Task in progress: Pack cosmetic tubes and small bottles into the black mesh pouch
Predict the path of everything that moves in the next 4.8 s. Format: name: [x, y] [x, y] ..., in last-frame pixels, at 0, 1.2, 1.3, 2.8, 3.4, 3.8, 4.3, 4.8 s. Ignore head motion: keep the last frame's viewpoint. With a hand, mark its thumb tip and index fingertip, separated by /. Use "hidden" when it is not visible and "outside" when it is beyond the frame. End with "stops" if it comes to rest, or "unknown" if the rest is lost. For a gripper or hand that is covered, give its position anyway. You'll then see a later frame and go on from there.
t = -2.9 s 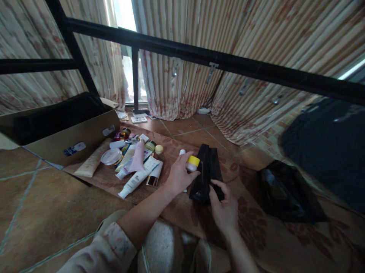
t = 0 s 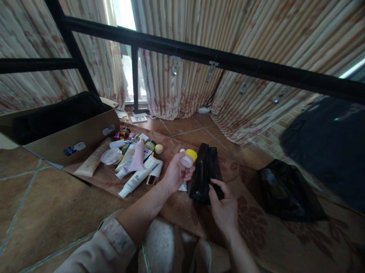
small jar with yellow lid: [189, 158] [192, 161] [192, 160] [195, 161] stops
left hand: [184, 153]/[190, 163] [191, 159]/[195, 165] [192, 160]/[194, 163] [199, 167]/[197, 155] [202, 168]/[198, 155] [203, 169]/[198, 155] stops

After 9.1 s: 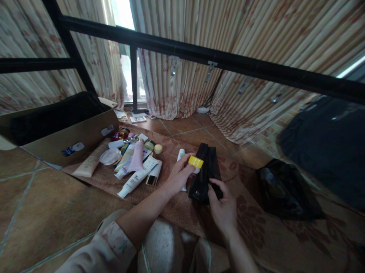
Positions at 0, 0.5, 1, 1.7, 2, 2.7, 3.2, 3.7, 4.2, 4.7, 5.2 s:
small jar with yellow lid: [195, 164] [193, 163] [192, 162] [191, 162] [191, 162] [192, 168] [189, 172] [188, 173] [190, 169] [192, 163] [192, 160]
left hand: [196, 168]/[197, 157] [195, 168]/[196, 157] [192, 166]/[196, 156] [189, 159]/[194, 164] [187, 158]/[195, 163] [189, 159]/[199, 166] [189, 157]/[197, 170] [189, 159]/[197, 170] [190, 156]/[195, 166] [187, 157]/[193, 160] [188, 160]/[192, 159]

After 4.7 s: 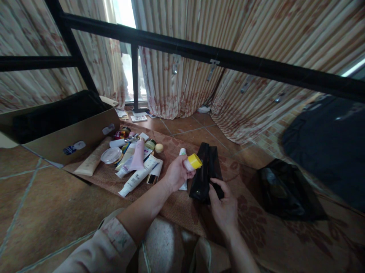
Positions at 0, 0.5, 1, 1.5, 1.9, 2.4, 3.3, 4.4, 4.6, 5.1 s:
left hand: [188, 156]/[195, 159] [189, 159]/[194, 158] [201, 166]/[200, 158] [204, 169]/[202, 160] stops

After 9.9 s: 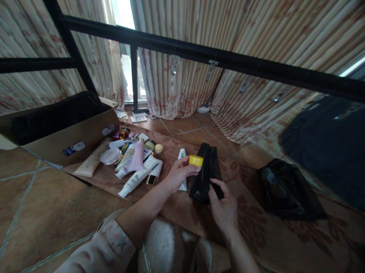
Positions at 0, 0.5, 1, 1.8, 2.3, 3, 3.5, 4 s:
small jar with yellow lid: [196, 163] [195, 163] [195, 163] [194, 161] [207, 165] [197, 164] [205, 164] [210, 170]
left hand: [201, 169]/[200, 163] [201, 169]/[200, 162] [201, 169]/[200, 163] [200, 166]/[198, 161] [205, 170]/[209, 162] [200, 170]/[198, 159] [207, 171]/[207, 161] [212, 177]/[212, 165]
right hand: [210, 186]/[209, 181] [210, 186]/[209, 181] [210, 186]/[209, 181] [201, 190]/[209, 177] [197, 191]/[203, 179] [208, 190]/[211, 185] [208, 190]/[211, 184] [212, 191]/[213, 185]

